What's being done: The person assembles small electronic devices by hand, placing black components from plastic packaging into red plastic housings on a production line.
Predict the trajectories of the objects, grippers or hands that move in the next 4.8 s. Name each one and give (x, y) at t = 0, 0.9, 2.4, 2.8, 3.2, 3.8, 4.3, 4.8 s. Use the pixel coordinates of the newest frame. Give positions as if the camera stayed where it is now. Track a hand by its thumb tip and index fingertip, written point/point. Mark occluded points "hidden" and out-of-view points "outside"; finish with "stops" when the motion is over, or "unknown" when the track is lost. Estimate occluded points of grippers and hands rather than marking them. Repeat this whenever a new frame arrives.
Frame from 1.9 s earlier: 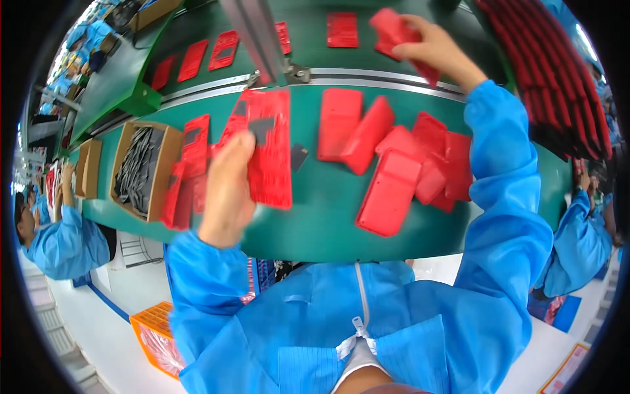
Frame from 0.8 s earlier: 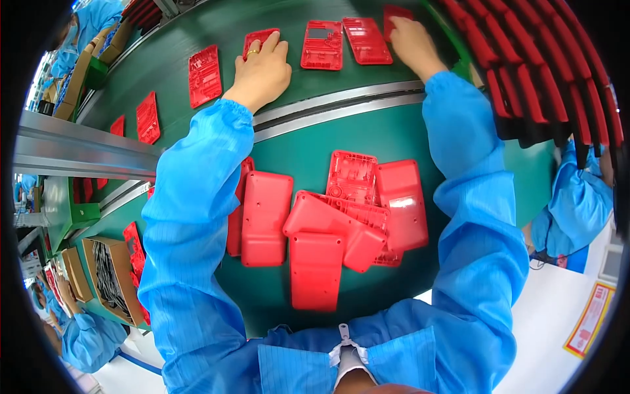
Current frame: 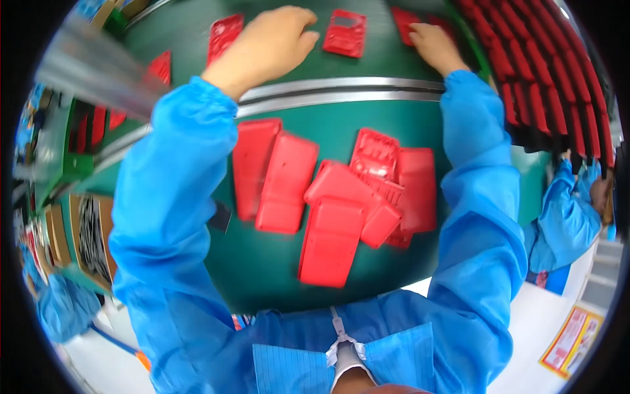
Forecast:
small black rectangular component: (219, 216) (241, 238) (275, 250) (213, 258) (207, 210) (244, 261) (243, 261) (246, 255)
red housing with window opening: hidden hidden (234, 232) (259, 288) (217, 286) (227, 265) (226, 263) (226, 259)
left hand: (308, 36)/(305, 21) (242, 244)/(230, 238) (215, 240)/(224, 209) (250, 282)/(253, 241) (198, 294)/(171, 248) (156, 246)/(174, 230) stops
right hand: (414, 32)/(414, 25) (293, 296)/(287, 268) (293, 249)/(278, 227) (238, 257)/(225, 255) (225, 205)/(218, 194) (244, 250)/(237, 242) (243, 246)/(234, 243) (243, 242)/(236, 236)

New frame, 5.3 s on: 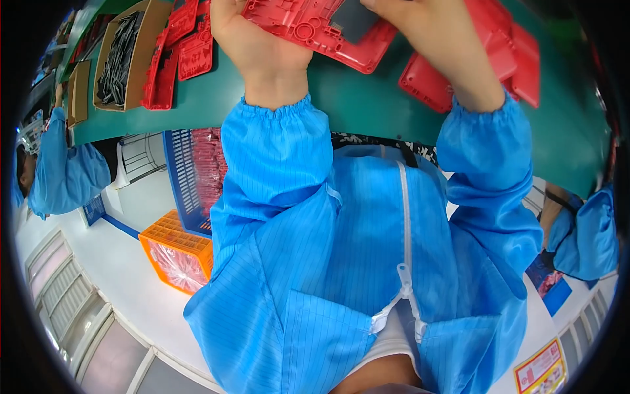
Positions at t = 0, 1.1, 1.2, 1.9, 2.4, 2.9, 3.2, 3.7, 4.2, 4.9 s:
small black rectangular component: (354, 19) (313, 65) (314, 69) (317, 17) hidden hidden hidden hidden hidden hidden
red housing with window opening: (320, 25) (303, 73) (311, 71) (321, 34) hidden hidden hidden hidden hidden hidden
red plastic housing shell: hidden hidden hidden hidden hidden hidden (214, 262) (265, 216) (262, 213) (133, 217)
clear plastic bag: hidden hidden hidden hidden hidden hidden (214, 262) (265, 216) (262, 213) (133, 216)
left hand: outside (301, 78)/(295, 49) (308, 82)/(304, 66) (302, 25)/(304, 21) (341, 74)/(341, 55) (371, 70)/(368, 64) (277, 146)/(274, 140) (276, 210)/(273, 223) (274, 205)/(269, 218) (178, 168)/(166, 148)
right hand: outside (343, 69)/(339, 55) (345, 78)/(340, 69) (370, 42)/outside unknown

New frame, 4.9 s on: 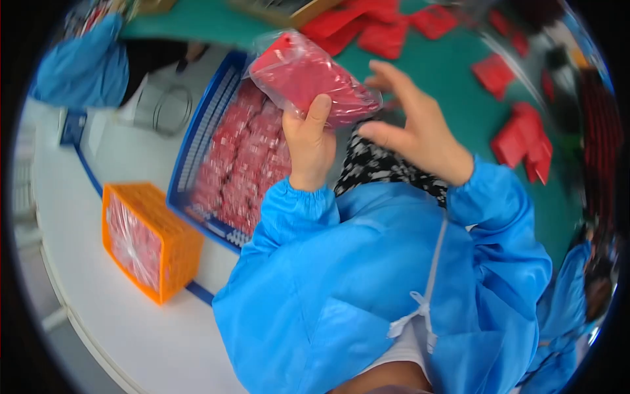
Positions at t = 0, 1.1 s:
red plastic housing shell: (313, 81) (555, 101)
left hand: (325, 97)/(316, 75) (483, 58)/(484, 58)
right hand: (366, 129)/(374, 71) (535, 263)/(535, 263)

